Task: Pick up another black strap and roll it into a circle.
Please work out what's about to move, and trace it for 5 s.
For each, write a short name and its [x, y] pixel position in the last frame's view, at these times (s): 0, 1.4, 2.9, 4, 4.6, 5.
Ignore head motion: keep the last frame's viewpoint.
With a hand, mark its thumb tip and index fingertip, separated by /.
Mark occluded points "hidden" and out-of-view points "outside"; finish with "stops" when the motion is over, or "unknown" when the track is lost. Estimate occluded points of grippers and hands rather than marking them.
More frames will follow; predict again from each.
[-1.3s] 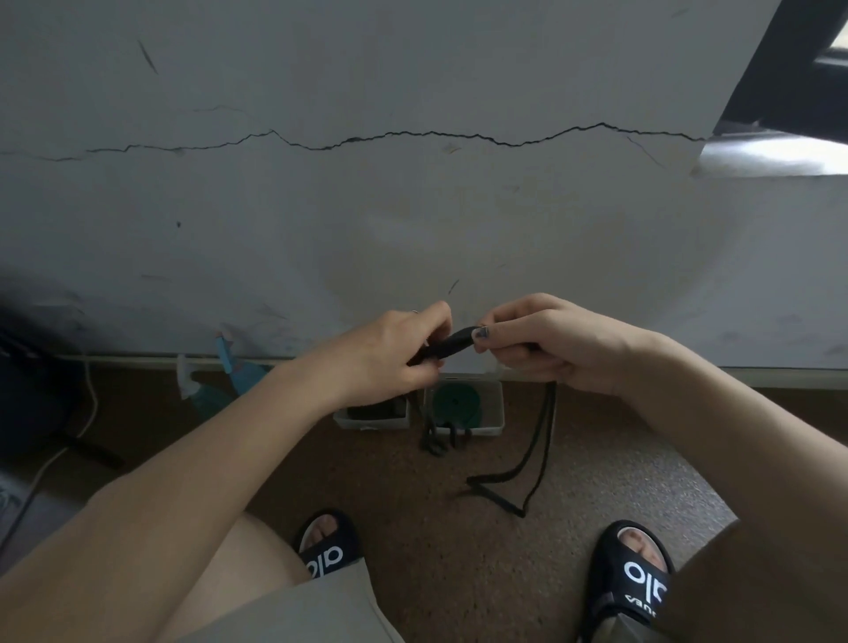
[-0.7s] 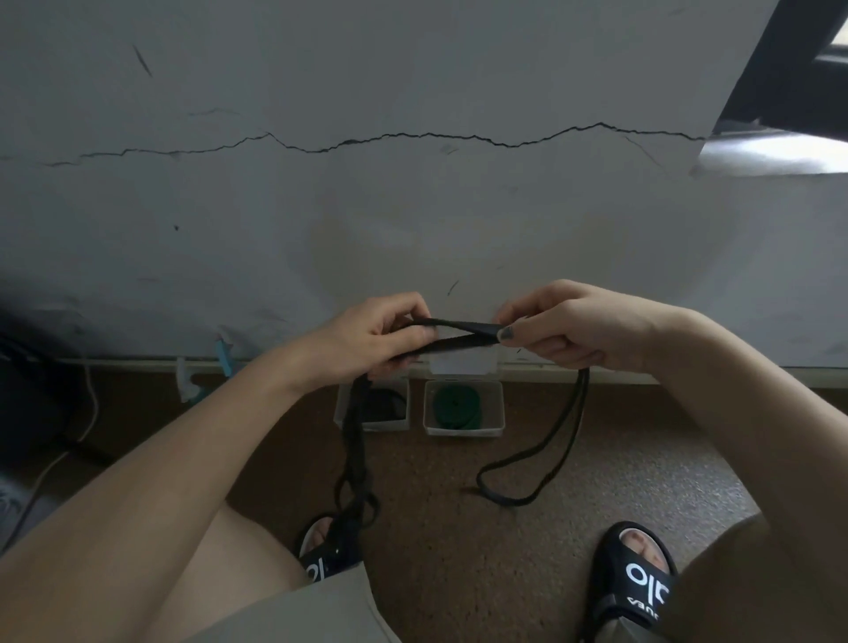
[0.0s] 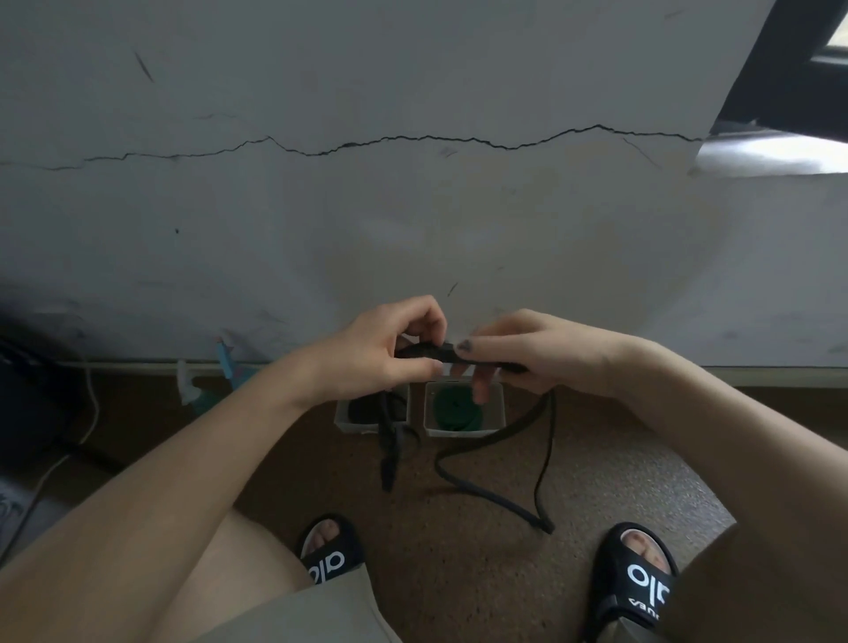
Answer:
black strap: [437, 353] [467, 339] [493, 303] [473, 349] [473, 322] [472, 318]
left hand: [448, 365]/[441, 346] [426, 366]/[430, 357] [359, 364]/[357, 392] [469, 395]/[485, 356] [460, 347]/[459, 352] [414, 338]/[410, 348]
right hand: [456, 353]/[461, 379] [494, 321]/[477, 355] [535, 286]/[522, 306] [469, 337]/[479, 365] [496, 301]/[507, 332] [535, 303]/[552, 323]

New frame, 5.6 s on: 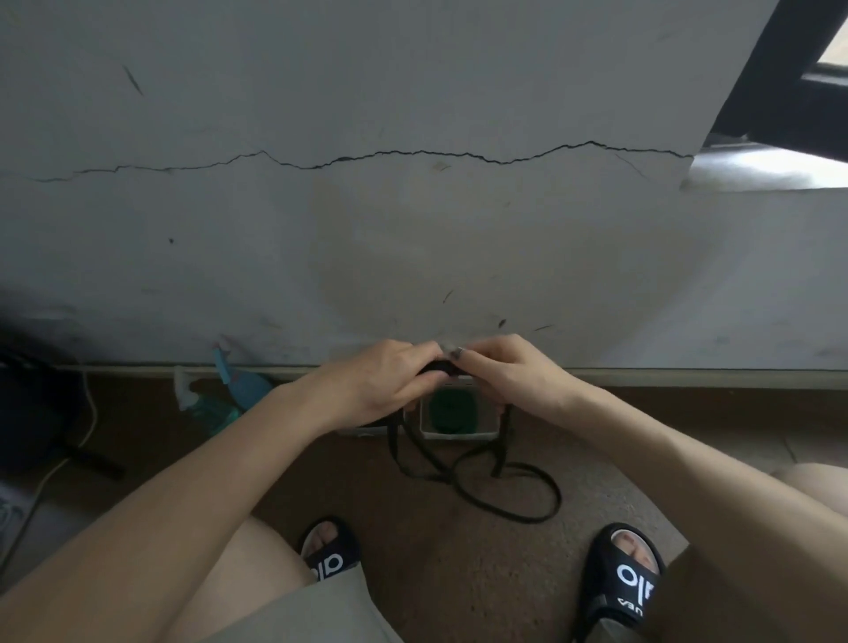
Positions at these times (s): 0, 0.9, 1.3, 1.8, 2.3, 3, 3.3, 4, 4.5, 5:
black strap: [445, 367] [461, 377] [493, 454] [458, 386] [448, 385] [468, 352] [456, 356] [436, 357] [451, 349] [460, 336]
left hand: [447, 373]/[444, 374] [420, 374]/[414, 392] [447, 395]/[442, 401] [431, 393]/[425, 402] [436, 393]/[429, 400] [383, 345]/[398, 345] [388, 330]/[385, 328] [446, 364]/[444, 349] [467, 356]/[459, 338] [467, 341]/[464, 333]
right hand: [450, 346]/[456, 387] [506, 348]/[498, 351] [441, 373]/[458, 402] [473, 380]/[476, 404] [460, 382]/[468, 400] [492, 351]/[485, 369] [485, 363]/[479, 379] [445, 357]/[453, 353] [463, 335]/[476, 334] [470, 334]/[484, 332]

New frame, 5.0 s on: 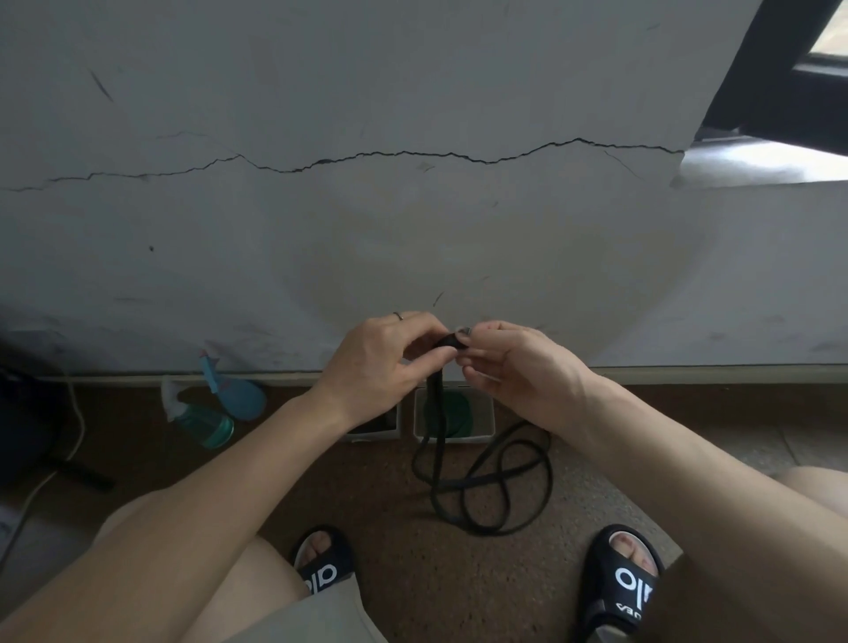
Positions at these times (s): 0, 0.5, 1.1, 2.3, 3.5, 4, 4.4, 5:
black strap: [447, 343] [437, 351] [436, 351] [431, 424] [437, 337] [433, 341] [441, 339] [434, 337]
right hand: [457, 341]/[471, 338] [450, 339]/[447, 358] [447, 341]/[450, 363] [447, 344]/[460, 349] [450, 332]/[456, 337] [444, 333]/[442, 338] [429, 344]/[455, 339] [450, 331]/[452, 336]

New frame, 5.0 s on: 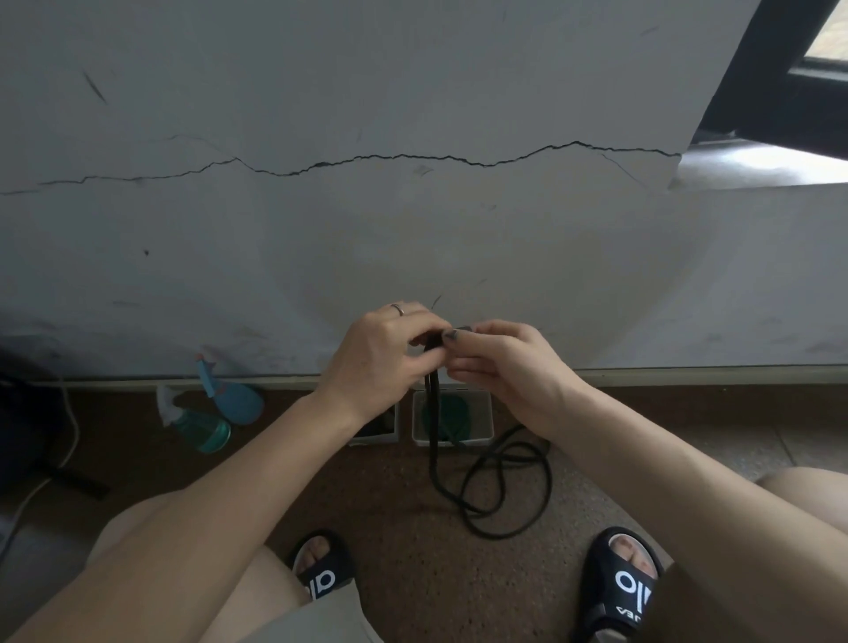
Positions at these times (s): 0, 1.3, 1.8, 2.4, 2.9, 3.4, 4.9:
black strap: [433, 341] [429, 341] [433, 340] [446, 330] [452, 337] [449, 343] [455, 338]
left hand: [447, 345]/[451, 329] [448, 343]/[448, 327] [449, 346]/[450, 323] [446, 346]/[446, 313] [447, 341]/[449, 317] [446, 348]/[449, 323] [455, 348]/[448, 298]
right hand: [449, 335]/[450, 340] [443, 333]/[445, 343] [446, 335]/[443, 341] [461, 320]/[441, 339] [459, 322]/[437, 340] [449, 323]/[453, 338] [457, 318]/[449, 329]

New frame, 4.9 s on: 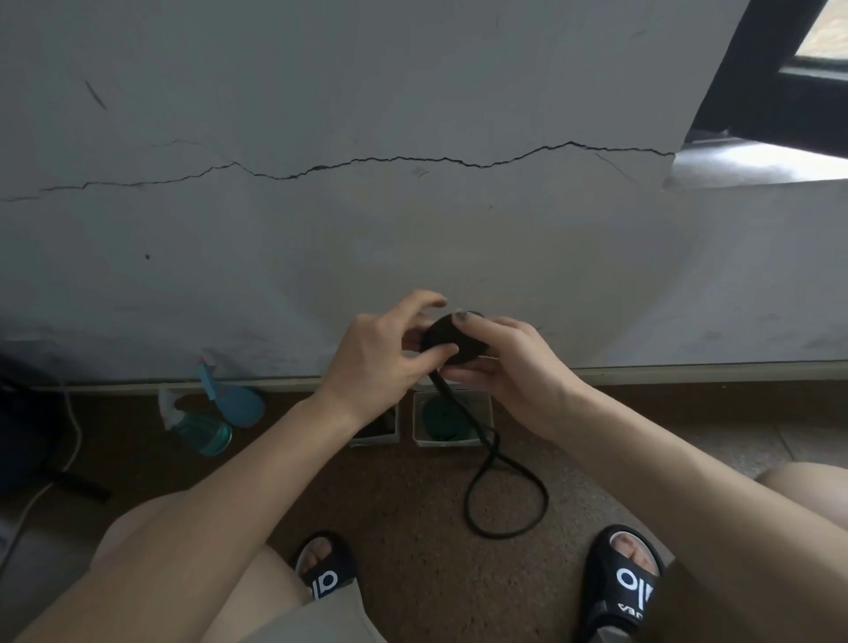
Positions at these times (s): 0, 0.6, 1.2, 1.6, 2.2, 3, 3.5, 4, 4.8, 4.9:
black strap: [453, 337] [455, 330] [455, 344] [450, 336] [450, 345] [460, 338] [453, 348] [456, 319] [429, 323] [427, 322]
left hand: [453, 347]/[446, 298] [447, 340]/[446, 301] [444, 347]/[451, 311] [445, 345]/[447, 304] [443, 342]/[448, 302] [446, 336]/[442, 300] [431, 330]/[442, 292] [428, 312]/[431, 281] [398, 321]/[402, 287] [393, 323]/[397, 288]
right hand: [455, 318]/[448, 328] [475, 312]/[448, 331] [455, 315]/[445, 336] [461, 309]/[450, 335] [457, 312]/[438, 338] [475, 306]/[445, 326] [456, 320]/[450, 320] [403, 399]/[401, 348] [477, 317]/[408, 359] [487, 289]/[409, 360]

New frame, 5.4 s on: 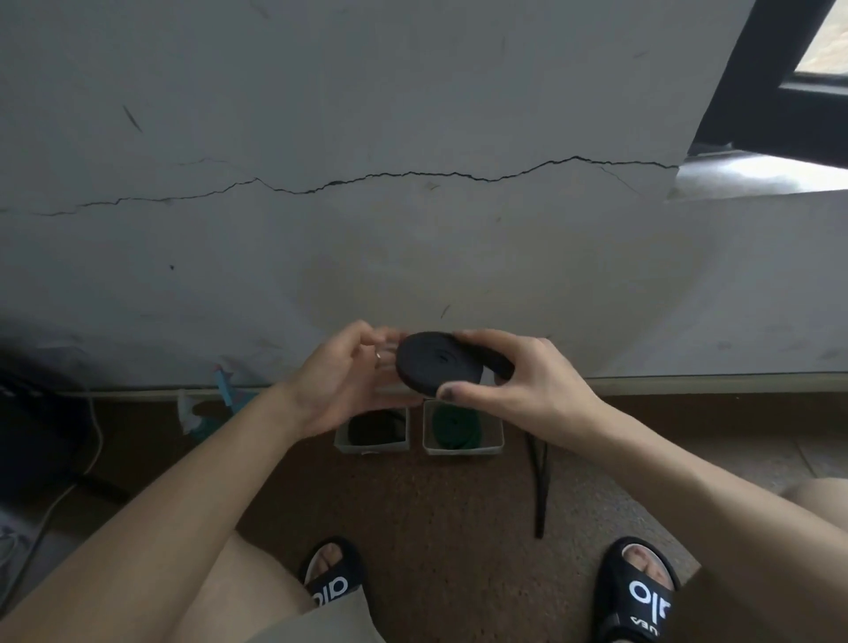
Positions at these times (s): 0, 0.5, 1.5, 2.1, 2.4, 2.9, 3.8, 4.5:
black strap: [439, 362] [417, 386] [404, 409] [417, 371] [424, 356] [422, 357] [419, 381] [424, 369]
left hand: [396, 332]/[426, 342] [417, 360]/[429, 358] [416, 381]/[416, 385] [418, 346]/[426, 344] [422, 332]/[427, 332] [415, 317]/[422, 327] [429, 330]/[432, 355] [422, 318]/[429, 339]
right hand: [444, 388]/[455, 330] [480, 353]/[462, 334] [464, 393]/[496, 384] [453, 351]/[439, 348] [462, 347]/[458, 330] [457, 353]/[448, 321] [455, 358]/[442, 332] [459, 358]/[455, 339]

